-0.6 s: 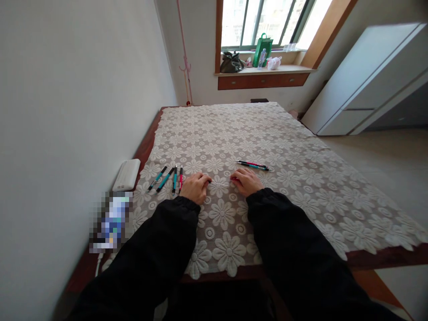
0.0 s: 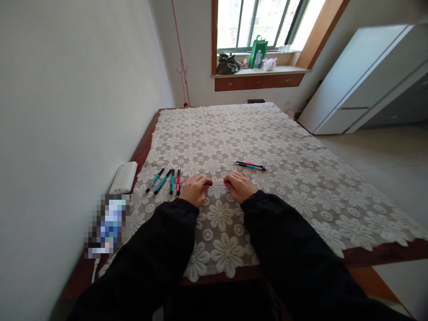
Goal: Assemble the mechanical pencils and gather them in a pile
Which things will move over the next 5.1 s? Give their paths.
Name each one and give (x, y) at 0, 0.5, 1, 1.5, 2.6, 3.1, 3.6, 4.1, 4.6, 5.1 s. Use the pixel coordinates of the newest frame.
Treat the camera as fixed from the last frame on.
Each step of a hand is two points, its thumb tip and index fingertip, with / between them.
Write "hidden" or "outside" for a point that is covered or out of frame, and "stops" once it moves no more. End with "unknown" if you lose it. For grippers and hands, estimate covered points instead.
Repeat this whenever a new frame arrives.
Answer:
red mechanical pencil (barrel): (227, 185) (247, 179) (247, 179) (239, 179) (238, 176) (245, 175) stops
left hand: (208, 186)/(212, 184) (215, 192)/(214, 190) (212, 192)/(212, 192) (201, 190)/(208, 183) (211, 199)/(212, 194) (211, 192)/(211, 191) (213, 192)/(213, 191) (214, 193)/(214, 192) (218, 192)/(216, 188) (220, 194)/(217, 189)
right hand: (227, 183)/(226, 185) (224, 188)/(223, 189) (224, 190)/(224, 190) (234, 180)/(233, 178) (235, 178)/(232, 178) (225, 188)/(226, 189) (222, 190)/(223, 190) (234, 176)/(226, 177) (227, 184)/(226, 185) (221, 190)/(220, 191)

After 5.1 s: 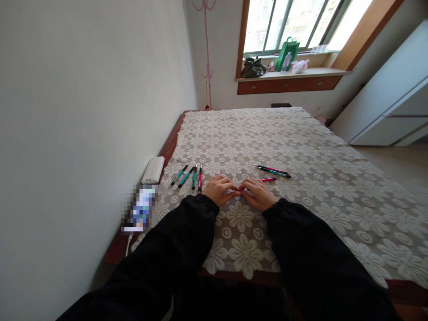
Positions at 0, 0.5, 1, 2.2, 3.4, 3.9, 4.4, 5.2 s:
left hand: (240, 195)/(237, 190) (238, 188)/(235, 186) (236, 187)/(236, 183) (237, 189)/(236, 185) stops

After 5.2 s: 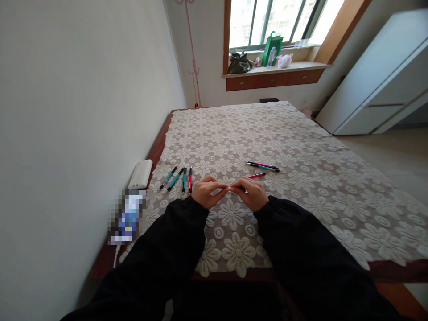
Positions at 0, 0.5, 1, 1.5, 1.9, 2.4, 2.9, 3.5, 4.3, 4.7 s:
red mechanical pencil (barrel): (257, 176) (257, 176) (254, 176) (238, 185) (234, 186) (242, 180) (244, 180) (248, 173) (244, 180) (236, 184)
thin white refill: (233, 191) (233, 191) (233, 191) (233, 191) (233, 191) (233, 191) (234, 193) (234, 186) (232, 183) (230, 184)
left hand: (228, 190)/(228, 186) (228, 191)/(228, 188) (224, 186)/(224, 185) (224, 186)/(224, 185) (227, 188)/(229, 184) (223, 187)/(228, 182) (226, 193)/(227, 191) (223, 187)/(225, 186) (218, 183)/(218, 183) (225, 188)/(226, 187)
right hand: (230, 188)/(231, 191) (230, 191)/(231, 193) (256, 178)/(250, 176) (235, 186)/(232, 186) (231, 188)/(229, 187) (243, 178)/(245, 171) (244, 174)/(244, 168) (248, 170)/(246, 167) (241, 181)/(237, 181) (234, 187)/(231, 185)

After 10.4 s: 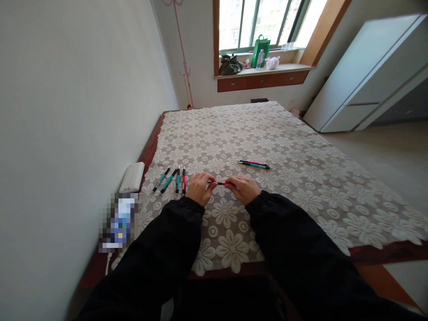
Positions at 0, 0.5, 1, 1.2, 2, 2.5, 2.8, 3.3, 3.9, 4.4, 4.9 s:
red mechanical pencil (barrel): (227, 185) (227, 183) (228, 183) (227, 185) (227, 182) (231, 177) (254, 165) stops
black pencil grip section: (219, 184) (219, 182) (221, 182) (219, 184) (219, 182) (223, 177) (247, 165) stops
red and black mechanical pencil: (184, 180) (184, 180) (184, 180) (184, 180) (184, 180) (184, 180) (184, 179) (183, 177) (205, 175) (220, 186) (222, 190)
left hand: (216, 183)/(214, 183) (217, 183)/(214, 177) (215, 181)/(215, 178) (214, 180)/(213, 188) (213, 180)/(211, 185) (214, 182)/(213, 178) (203, 176)/(202, 175) (185, 176)/(182, 179) (207, 174)/(205, 176) (217, 189)/(214, 184) (218, 190)/(218, 189)
right hand: (225, 185)/(225, 186) (226, 183)/(226, 185) (226, 183)/(226, 184) (225, 184)/(225, 185) (226, 183)/(224, 182) (232, 178)/(229, 178) (255, 167)/(253, 165) (253, 167)/(252, 165) (226, 183)/(225, 181) (226, 186)/(225, 190) (223, 189)/(230, 196)

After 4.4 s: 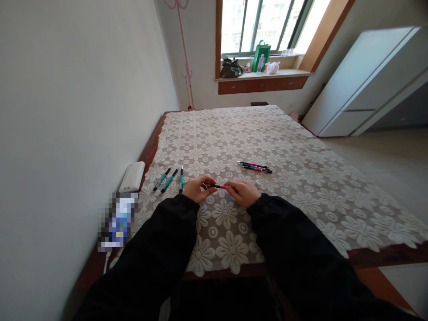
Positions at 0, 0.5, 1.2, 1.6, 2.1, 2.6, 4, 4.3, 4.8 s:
red and black mechanical pencil: (220, 186) (223, 191) (224, 186) (224, 187) (224, 188) (223, 190) (228, 184) stops
left hand: (217, 189)/(214, 184) (218, 191)/(218, 190) (218, 190)/(219, 180) (217, 186)/(216, 187) (219, 190)/(218, 182) (221, 194)/(220, 184) (205, 184)/(212, 183) (208, 185)/(215, 183) (209, 186)/(215, 183)
right hand: (227, 187)/(225, 191) (223, 190)/(229, 197) (226, 187)/(228, 187) (226, 187)/(225, 187) (226, 190)/(224, 187) (224, 190)/(223, 189) (230, 186)/(226, 186) (231, 188)/(224, 181) (228, 186)/(225, 186)

